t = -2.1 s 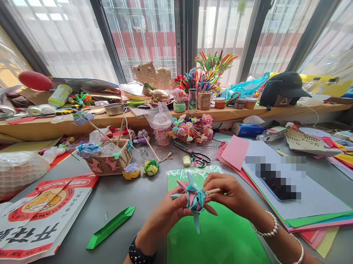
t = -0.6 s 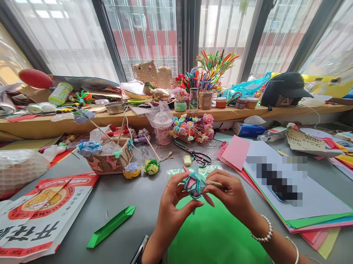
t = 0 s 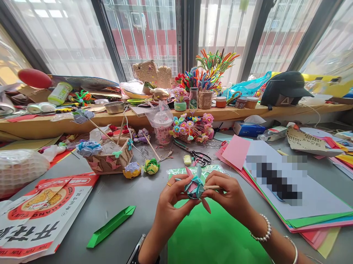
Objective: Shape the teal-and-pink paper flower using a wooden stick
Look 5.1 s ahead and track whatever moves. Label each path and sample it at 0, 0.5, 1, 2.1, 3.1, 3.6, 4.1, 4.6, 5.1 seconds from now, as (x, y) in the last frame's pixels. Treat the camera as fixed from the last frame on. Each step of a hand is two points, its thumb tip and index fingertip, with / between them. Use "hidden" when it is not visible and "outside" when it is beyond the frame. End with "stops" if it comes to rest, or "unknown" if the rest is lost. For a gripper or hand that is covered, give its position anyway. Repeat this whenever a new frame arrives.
teal-and-pink paper flower: (195, 188) (195, 188) (195, 189) (185, 188) (188, 183) (189, 181) stops
wooden stick: (215, 188) (215, 188) (214, 190) (215, 196) (217, 199) (217, 200) (217, 201) (218, 198) (218, 198)
left hand: (199, 200)/(194, 180) (198, 199)/(194, 179) (199, 202)/(197, 182) (195, 191)/(189, 179) (184, 187)/(184, 191) (181, 184)/(181, 188) (180, 184)/(182, 188) (191, 192)/(200, 187) (188, 188)/(196, 187)
right hand: (201, 191)/(206, 196) (202, 191)/(204, 194) (202, 191)/(202, 195) (201, 195)/(194, 195) (200, 194)/(195, 187) stops

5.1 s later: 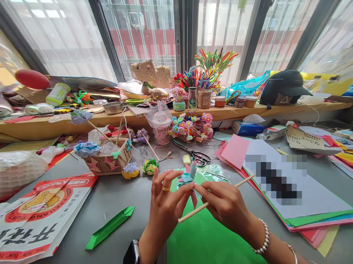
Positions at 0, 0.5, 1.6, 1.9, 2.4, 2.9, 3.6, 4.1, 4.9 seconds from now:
teal-and-pink paper flower: (188, 180) (189, 178) (189, 179) (191, 180) (191, 185) (192, 185) (191, 188) (191, 186) (192, 197)
wooden stick: (217, 198) (217, 199) (217, 186) (217, 190) (217, 193) (217, 192) (213, 191) (213, 188) (225, 178)
left hand: (187, 189)/(195, 187) (186, 188)/(194, 186) (189, 189)/(180, 167) (190, 192)/(187, 172) (188, 192)/(189, 175) (190, 194)/(190, 176) (190, 196)/(189, 177) (189, 194)/(185, 172) (187, 205)/(189, 185)
right hand: (202, 194)/(194, 188) (202, 194)/(194, 189) (204, 186)/(197, 182) (204, 185)/(198, 184) (202, 187)/(197, 186) (202, 187)/(198, 187) (203, 192)/(192, 176) (202, 195)/(193, 176) (212, 184)/(207, 179)

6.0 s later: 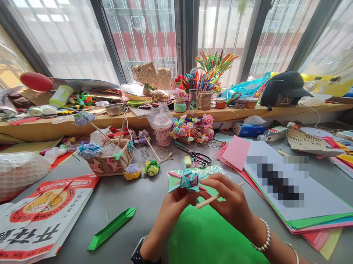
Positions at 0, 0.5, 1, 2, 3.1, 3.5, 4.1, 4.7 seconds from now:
teal-and-pink paper flower: (189, 181) (192, 184) (195, 184) (195, 182) (194, 186) (193, 186) (195, 187) (197, 181)
wooden stick: (220, 195) (219, 201) (219, 197) (217, 197) (215, 195) (214, 192) (214, 193) (212, 184)
left hand: (199, 193)/(196, 190) (203, 198)/(198, 192) (201, 196)/(199, 204) (197, 195)/(185, 173) (201, 199)/(191, 183) (200, 197)/(192, 183) (201, 199)/(192, 184) (197, 190)/(180, 173)
right hand: (203, 191)/(200, 184) (207, 192)/(201, 190) (206, 190)/(203, 191) (205, 192)/(203, 196) (202, 193)/(199, 193) (201, 193)/(197, 194) (202, 191)/(199, 195) (203, 185)/(203, 188)

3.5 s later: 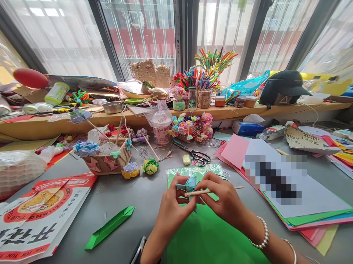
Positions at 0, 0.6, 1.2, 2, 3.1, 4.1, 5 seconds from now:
teal-and-pink paper flower: (192, 185) (193, 185) (196, 180) (197, 181) (194, 177) (195, 177) (193, 185)
wooden stick: (213, 191) (213, 192) (211, 182) (211, 182) (215, 185) (218, 181) (220, 203)
left hand: (199, 196)/(190, 181) (200, 198)/(191, 182) (196, 188)/(179, 171) (201, 192)/(195, 201) (196, 189)/(199, 197) (200, 193)/(198, 204) (193, 197)/(181, 174)
right hand: (200, 192)/(195, 193) (201, 189)/(198, 193) (202, 183)/(201, 186) (203, 182)/(203, 187) (204, 183)/(203, 186) (205, 182)/(207, 187) (203, 193)/(203, 194)

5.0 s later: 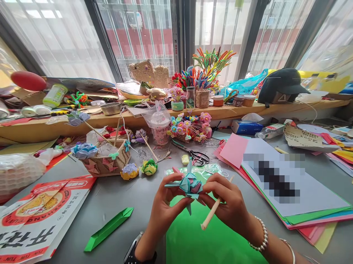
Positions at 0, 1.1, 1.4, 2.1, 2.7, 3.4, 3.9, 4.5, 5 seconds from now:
teal-and-pink paper flower: (191, 186) (195, 197) (195, 200) (195, 188) (192, 193) stops
wooden stick: (217, 203) (217, 199) (219, 202) (219, 196) (215, 201) (213, 200) (214, 205) (217, 200) (218, 204)
left hand: (191, 197)/(179, 174) (193, 211)/(187, 185) (191, 215)/(189, 192) (193, 207)/(180, 164) (189, 203)/(192, 181) (191, 205)/(193, 182) (190, 200)/(193, 184) (189, 202)/(190, 184) (191, 207)/(191, 187)
right hand: (201, 193)/(200, 195) (198, 206)/(191, 187) (197, 213)/(191, 191) (197, 196)/(195, 180) (198, 203)/(193, 184) (196, 202)/(192, 186) (197, 201)/(192, 189) (199, 204)/(192, 184) (199, 203)/(193, 186)

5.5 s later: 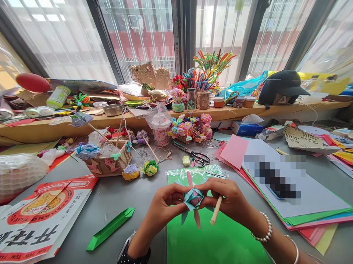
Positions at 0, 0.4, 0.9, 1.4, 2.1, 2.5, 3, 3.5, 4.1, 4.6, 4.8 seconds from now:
teal-and-pink paper flower: (194, 198) (194, 197) (192, 187) (193, 183) (194, 183) (195, 185) (196, 186) (194, 184) (196, 186) stops
wooden stick: (219, 203) (220, 202) (217, 193) (216, 204) (218, 203) (217, 200) (218, 202) (215, 194) (215, 190) (216, 190) (216, 196)
left hand: (192, 207)/(191, 194) (190, 208)/(189, 193) (190, 193)/(187, 183) (194, 193)/(171, 162) (198, 194)/(192, 180) (200, 197)/(191, 179) (202, 198)/(194, 183) (198, 194)/(188, 181) (200, 197)/(190, 185) (200, 202)/(191, 189) (198, 200)/(191, 185)
right hand: (199, 205)/(194, 192) (200, 205)/(194, 191) (200, 196)/(197, 181) (203, 193)/(197, 188) (205, 190)/(201, 191) (201, 192)/(200, 194) (202, 192)/(202, 196) (201, 191)/(199, 192) (201, 187)/(203, 194) (201, 190)/(201, 197) (200, 193)/(200, 197)

